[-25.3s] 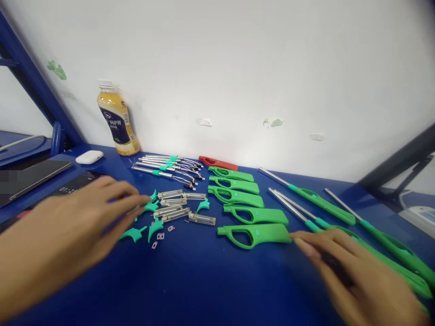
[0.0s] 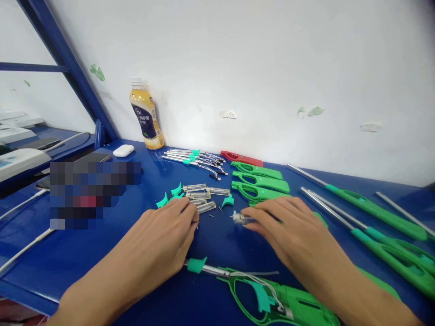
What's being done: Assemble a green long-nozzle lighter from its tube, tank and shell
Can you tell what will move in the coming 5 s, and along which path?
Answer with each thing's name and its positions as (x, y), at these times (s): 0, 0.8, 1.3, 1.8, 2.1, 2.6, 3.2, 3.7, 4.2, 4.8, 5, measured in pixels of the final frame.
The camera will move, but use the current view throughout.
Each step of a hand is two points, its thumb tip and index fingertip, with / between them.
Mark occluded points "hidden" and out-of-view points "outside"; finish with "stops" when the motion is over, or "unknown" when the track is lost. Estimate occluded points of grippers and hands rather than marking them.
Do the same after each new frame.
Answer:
clear lighter fuel tank: (243, 218) (235, 244) (237, 238) (238, 249) (238, 260) (289, 212) (310, 302) (317, 315) (312, 314) (313, 276) (317, 267)
open green lighter shell half: (285, 302) (285, 302) (285, 302) (285, 302) (285, 302) (285, 302) (290, 307) (287, 307) (287, 306) (300, 307) (302, 305)
metal nozzle tube with teal collar: (200, 266) (200, 266) (200, 266) (200, 266) (200, 266) (200, 266) (170, 258) (169, 258) (171, 257) (185, 262) (187, 262)
small pink plastic lever: hidden hidden (225, 238) (229, 254) (231, 271) (278, 213) outside outside outside (307, 292) (306, 277)
left hand: (191, 220)/(193, 227) (218, 238)/(236, 246) (219, 232)/(234, 226) (218, 243)/(217, 257) (233, 254)/(198, 282) (232, 261)/(255, 266) (227, 267)/(252, 280) (225, 269)/(249, 284) (242, 271)/(254, 283) (253, 273)/(267, 285) (265, 279)/(275, 277)
right hand: (250, 220)/(244, 216) (246, 237)/(237, 238) (248, 234)/(240, 234) (253, 238)/(240, 243) (250, 244)/(246, 268) (284, 216)/(277, 214) (274, 282)/(271, 289) (274, 281)/(283, 302) (274, 284)/(275, 302) (288, 277)/(273, 251) (302, 271)/(291, 255)

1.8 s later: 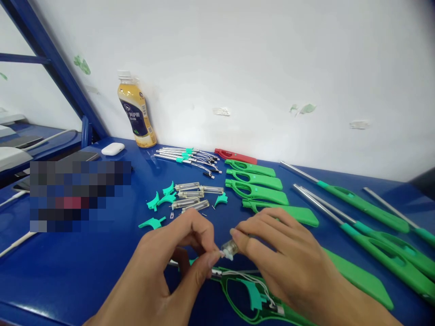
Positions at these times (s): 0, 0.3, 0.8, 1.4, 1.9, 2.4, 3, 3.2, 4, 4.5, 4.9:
clear lighter fuel tank: (230, 248) (230, 260) (280, 209) (302, 298) (308, 311) (303, 310) (304, 273) (308, 264) (304, 270) (300, 273) (298, 270)
open green lighter shell half: (266, 302) (266, 302) (266, 302) (281, 305) (279, 304) (279, 304) (290, 304) (293, 302) (297, 305) stops
metal nozzle tube with teal collar: (215, 272) (215, 272) (215, 272) (172, 258) (171, 258) (177, 257) (190, 263) (194, 262) (199, 264) stops
small pink plastic lever: (220, 254) (222, 271) (270, 211) (301, 324) outside outside (298, 288) (298, 274) (277, 267) (280, 275) (279, 272)
left hand: (209, 243)/(208, 258) (224, 254)/(187, 284) (224, 260)/(247, 265) (220, 267)/(245, 278) (218, 269)/(241, 283) (234, 270)/(246, 281) (246, 271)/(260, 283) (257, 278)/(267, 274) (259, 271)/(275, 280) (258, 268)/(278, 277) (260, 270)/(279, 279)
right hand: (245, 237)/(232, 242) (241, 242)/(238, 267) (276, 213)/(269, 211) (267, 279)/(263, 287) (267, 278)/(276, 299) (267, 282)/(268, 299) (280, 274)/(266, 249) (294, 268)/(284, 252) (287, 272)/(282, 273) (287, 280)/(284, 281) (285, 271)/(283, 271)

